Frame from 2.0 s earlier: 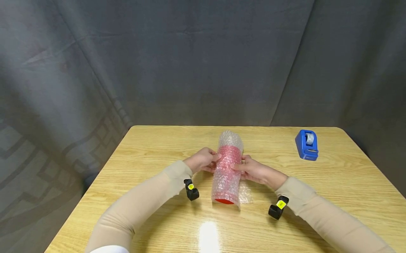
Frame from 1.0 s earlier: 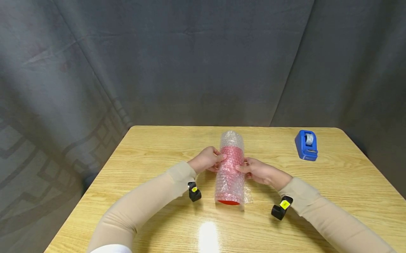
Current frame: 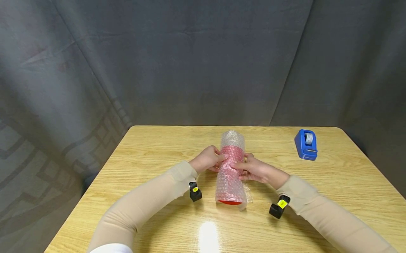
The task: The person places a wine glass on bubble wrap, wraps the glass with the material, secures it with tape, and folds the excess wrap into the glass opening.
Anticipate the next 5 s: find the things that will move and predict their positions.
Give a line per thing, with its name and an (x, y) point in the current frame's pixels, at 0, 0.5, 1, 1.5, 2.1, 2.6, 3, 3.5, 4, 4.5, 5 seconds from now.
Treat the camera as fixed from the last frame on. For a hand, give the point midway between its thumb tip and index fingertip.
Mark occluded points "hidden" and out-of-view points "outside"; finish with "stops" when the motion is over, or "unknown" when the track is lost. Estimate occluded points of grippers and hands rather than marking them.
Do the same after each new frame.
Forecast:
left hand: (227, 157) (228, 160) (230, 160) (228, 160) (233, 161) (234, 161) (234, 160) (233, 159) (228, 154) (226, 158) (226, 158)

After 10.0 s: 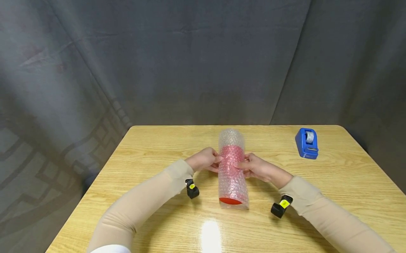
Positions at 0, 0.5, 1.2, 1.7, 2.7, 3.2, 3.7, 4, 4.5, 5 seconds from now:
left hand: (225, 162) (228, 161) (228, 161) (229, 160) (231, 162) (231, 161) (223, 152) (228, 150) (232, 149) (234, 149)
right hand: (237, 165) (241, 165) (245, 161) (239, 160) (241, 161) (240, 162) (238, 164) (242, 164) (248, 161) (243, 161)

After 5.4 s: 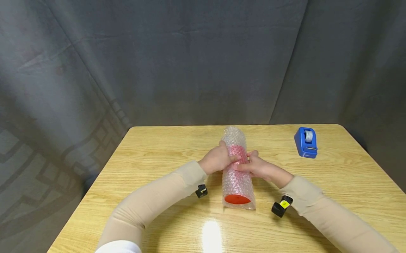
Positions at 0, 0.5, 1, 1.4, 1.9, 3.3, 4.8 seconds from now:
left hand: (233, 149) (228, 154) (229, 160) (228, 159) (227, 158) (233, 158) (235, 163)
right hand: (243, 162) (243, 163) (244, 163) (243, 163) (237, 169) (243, 167) (242, 167)

